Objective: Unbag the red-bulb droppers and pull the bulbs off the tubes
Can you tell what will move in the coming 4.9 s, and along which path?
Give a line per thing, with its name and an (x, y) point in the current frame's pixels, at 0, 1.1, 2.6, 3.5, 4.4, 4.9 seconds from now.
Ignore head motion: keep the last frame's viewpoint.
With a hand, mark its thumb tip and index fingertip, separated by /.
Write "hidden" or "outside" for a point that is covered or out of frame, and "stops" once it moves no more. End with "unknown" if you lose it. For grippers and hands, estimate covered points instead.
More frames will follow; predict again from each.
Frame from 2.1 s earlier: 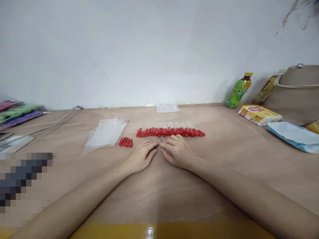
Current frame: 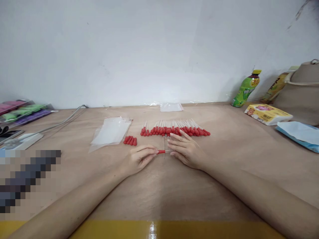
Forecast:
red rubber bulb: (161, 152) (163, 153) (122, 133) hidden (123, 139) (123, 139)
clear dropper tube: (169, 151) (168, 153) (176, 145) hidden hidden hidden
red rubber bulb: (142, 133) (142, 133) (142, 133) hidden (159, 152) (162, 152)
clear dropper tube: (145, 124) (145, 124) (145, 124) (145, 125) (170, 152) (167, 152)
left hand: (154, 155)/(159, 152) (163, 156)/(166, 156) (130, 133)/(123, 134) (146, 127)/(141, 132) (157, 153)/(155, 152) (164, 154)/(167, 151)
right hand: (172, 153)/(166, 147) (172, 158)/(165, 152) (182, 146)/(177, 144) (179, 142)/(178, 140) (172, 153)/(167, 145) (168, 155)/(163, 148)

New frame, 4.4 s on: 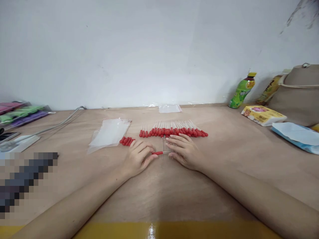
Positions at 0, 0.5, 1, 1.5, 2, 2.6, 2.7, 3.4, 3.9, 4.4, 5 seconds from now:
red rubber bulb: (158, 153) (161, 153) (160, 156) (159, 158) (147, 141) (119, 133) (117, 135) hidden hidden (120, 138) (120, 138)
clear dropper tube: (168, 153) (166, 153) (165, 156) (165, 157) (176, 139) (176, 145) (176, 145) hidden hidden hidden hidden
red rubber bulb: (141, 133) (141, 133) (141, 133) (141, 133) (141, 133) (141, 133) (141, 133) (141, 133) (149, 142) (158, 151) (160, 153)
clear dropper tube: (143, 126) (143, 126) (143, 126) (143, 126) (143, 126) (143, 126) (143, 126) (143, 126) (141, 127) (166, 151) (166, 153)
left hand: (155, 154)/(153, 153) (162, 155)/(166, 152) (161, 157)/(163, 157) (160, 159)/(162, 158) (147, 143)/(149, 139) (125, 134)/(122, 134) (125, 134)/(121, 135) (141, 131)/(138, 135) (141, 131)/(139, 132) (156, 154)/(156, 152) (163, 155)/(164, 150)
right hand: (170, 154)/(165, 147) (167, 156)/(162, 149) (168, 159)/(161, 154) (171, 160)/(164, 155) (183, 144)/(178, 139) (181, 148)/(176, 145) (179, 148)/(175, 145) (179, 141)/(178, 142) (181, 140)/(179, 134) (169, 155)/(165, 147) (168, 155)/(164, 148)

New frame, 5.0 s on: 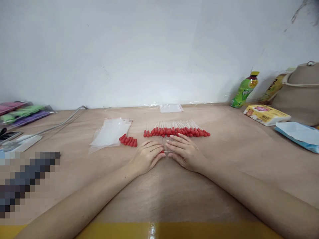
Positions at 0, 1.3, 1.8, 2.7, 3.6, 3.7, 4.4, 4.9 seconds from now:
red rubber bulb: (162, 153) (161, 159) (150, 145) (121, 133) hidden hidden hidden hidden
clear dropper tube: (168, 153) (167, 159) (172, 143) (166, 146) hidden hidden hidden hidden
red rubber bulb: (145, 134) (145, 134) (145, 134) (145, 134) hidden hidden (158, 151) (162, 154)
clear dropper tube: (147, 125) (147, 125) (147, 125) (147, 125) (146, 127) (146, 126) (169, 151) (169, 153)
left hand: (164, 155)/(166, 149) (162, 160)/(163, 159) (148, 146)/(151, 144) (131, 134)/(126, 136) (146, 130)/(142, 135) (146, 130)/(142, 135) (157, 154)/(155, 154) (164, 157)/(166, 150)
right hand: (170, 154)/(165, 147) (174, 161)/(167, 156) (179, 145)/(173, 139) (164, 154)/(164, 149) (183, 139)/(183, 141) (182, 141)/(183, 143) (175, 157)/(171, 141) (173, 154)/(167, 150)

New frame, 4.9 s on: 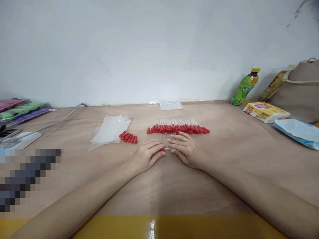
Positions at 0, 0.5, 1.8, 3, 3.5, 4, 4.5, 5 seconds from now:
red rubber bulb: (162, 150) (163, 150) (161, 156) (126, 134) hidden hidden hidden hidden
clear dropper tube: (168, 150) (168, 150) (168, 156) (178, 143) hidden hidden hidden hidden
red rubber bulb: (148, 131) (148, 131) (148, 131) (148, 131) (148, 131) (149, 130) (156, 143) (162, 149)
clear dropper tube: (150, 123) (150, 123) (150, 123) (150, 123) (150, 123) (151, 122) (170, 135) (174, 149)
left hand: (164, 153)/(166, 147) (165, 153)/(168, 147) (159, 157)/(164, 155) (134, 135)/(132, 137) (140, 135)/(138, 136) (148, 130)/(145, 132) (152, 148)/(153, 145) (156, 152)/(159, 148)
right hand: (173, 151)/(167, 147) (172, 153)/(165, 147) (179, 157)/(169, 154) (180, 146)/(178, 143) (178, 148)/(178, 143) (178, 147)/(178, 143) (179, 145)/(179, 129) (176, 153)/(172, 144)

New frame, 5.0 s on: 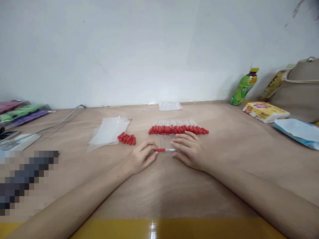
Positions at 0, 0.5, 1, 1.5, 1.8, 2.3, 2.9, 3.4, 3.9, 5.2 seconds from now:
red rubber bulb: (160, 150) (162, 152) (162, 155) (162, 156) (162, 157) (142, 144) (123, 132) (120, 134) hidden hidden
clear dropper tube: (172, 150) (168, 152) (167, 155) (167, 156) (168, 157) (171, 151) (183, 139) (181, 144) hidden hidden
red rubber bulb: (150, 131) (150, 131) (150, 131) (150, 131) (150, 131) (150, 131) (150, 131) (150, 131) (151, 131) (159, 150)
clear dropper tube: (154, 123) (154, 123) (154, 123) (154, 123) (154, 123) (154, 123) (154, 123) (154, 123) (154, 123) (170, 150)
left hand: (155, 153)/(158, 150) (163, 155)/(166, 150) (163, 156)/(166, 154) (162, 157)/(166, 156) (161, 157)/(163, 158) (154, 151)/(156, 152) (127, 132)/(127, 130) (126, 129)/(125, 132) (153, 128)/(148, 130) (161, 153)/(162, 147)
right hand: (174, 154)/(171, 145) (171, 156)/(166, 150) (172, 158)/(164, 153) (173, 159)/(167, 156) (175, 159)/(169, 156) (182, 153)/(176, 150) (188, 141)/(184, 138) (183, 144)/(179, 141) (174, 154)/(175, 143) (175, 152)/(171, 149)

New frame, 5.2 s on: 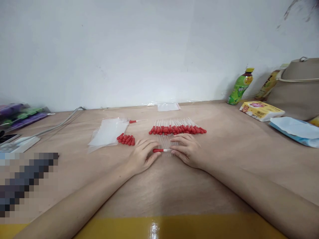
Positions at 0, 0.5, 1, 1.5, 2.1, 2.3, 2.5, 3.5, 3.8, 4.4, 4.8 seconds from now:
red rubber bulb: (158, 150) (163, 153) (162, 157) (162, 159) (122, 124) (121, 131) hidden hidden hidden hidden hidden
clear dropper tube: (168, 150) (167, 153) (167, 157) (169, 159) (181, 136) (182, 137) (182, 139) hidden hidden hidden hidden
red-bulb dropper: (136, 121) (136, 121) (136, 121) (136, 121) (136, 121) (136, 121) (136, 121) (138, 116) (145, 116) (163, 150) (164, 150)
left hand: (160, 153)/(161, 147) (163, 156)/(166, 154) (163, 158)/(166, 158) (161, 160)/(164, 160) (122, 127)/(124, 124) (124, 133)/(120, 131) unknown
right hand: (173, 152)/(170, 149) (171, 157)/(165, 152) (173, 159)/(167, 156) (177, 161)/(171, 157) (188, 139)/(183, 136) (188, 140)/(184, 138) (187, 141)/(184, 140) (181, 144)/(180, 137) (188, 137)/(185, 128) (174, 152)/(169, 144) (171, 152)/(167, 148)

